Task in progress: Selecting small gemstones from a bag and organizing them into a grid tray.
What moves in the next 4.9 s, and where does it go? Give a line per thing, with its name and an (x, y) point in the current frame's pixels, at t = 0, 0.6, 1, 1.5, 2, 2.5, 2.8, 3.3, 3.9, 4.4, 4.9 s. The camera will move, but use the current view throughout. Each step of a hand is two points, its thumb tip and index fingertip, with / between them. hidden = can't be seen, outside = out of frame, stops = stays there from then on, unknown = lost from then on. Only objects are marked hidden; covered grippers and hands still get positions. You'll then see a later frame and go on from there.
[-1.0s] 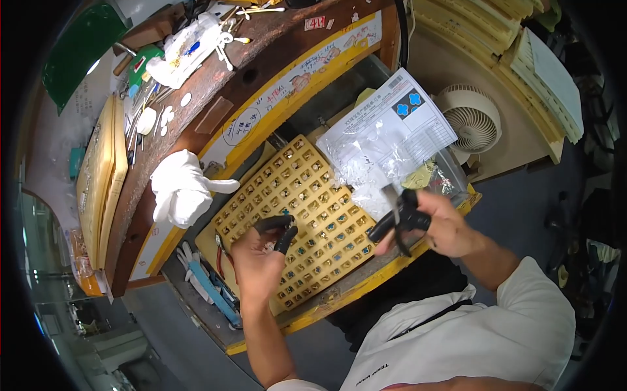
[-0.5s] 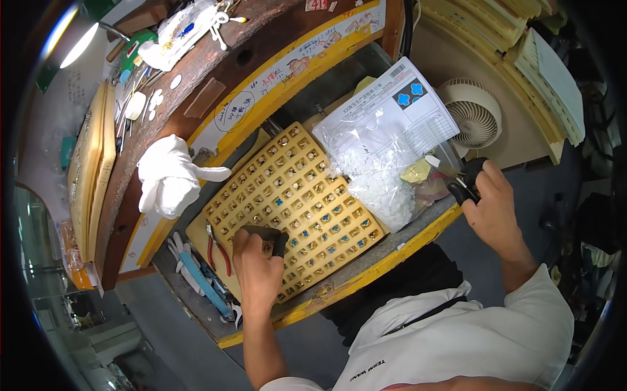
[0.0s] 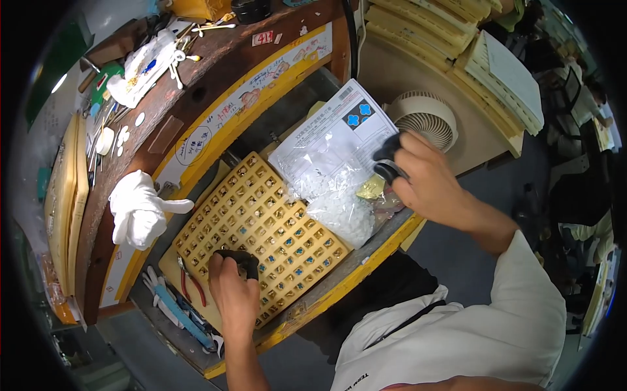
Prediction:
clear plastic bag of small translucent pieces: (333, 194) (334, 193) (332, 190) (331, 195) (331, 194) (334, 191) (329, 173) stops
small gold jewelry piece: hidden hidden hidden hidden hidden (259, 227) (264, 212) (262, 212) (258, 213) (260, 212) (265, 215)
left hand: (244, 281)/(238, 271) (245, 280)/(238, 272) (247, 279)/(241, 271) (256, 278)/(248, 271) (248, 274)/(239, 271) (252, 236)/(247, 223) (252, 222)/(247, 209) (241, 234)/(230, 220) (260, 231)/(245, 218) (259, 235)/(246, 221) (258, 234)/(251, 221)
right hand: (400, 178)/(404, 172) (362, 168)/(349, 164) (369, 154)/(352, 150) (362, 168)/(365, 166) (365, 181)/(368, 174) (373, 163)/(369, 156) (354, 191)/(343, 174) (265, 217)/(257, 209) (276, 203)/(269, 199) (278, 209)/(265, 203) (281, 204)/(270, 205)

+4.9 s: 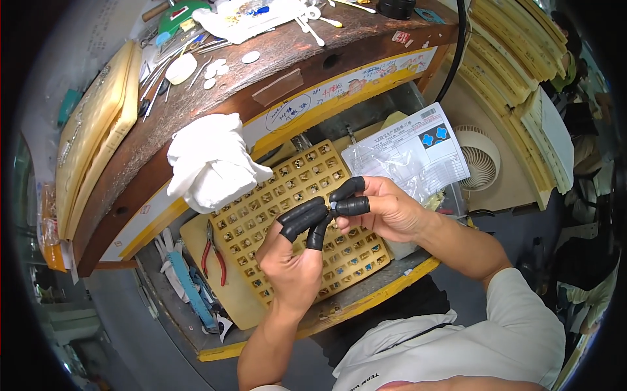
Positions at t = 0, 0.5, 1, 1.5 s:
right hand: (350, 202)/(338, 199) (350, 204)/(339, 199) (347, 210)/(340, 203) (349, 219)/(343, 212)

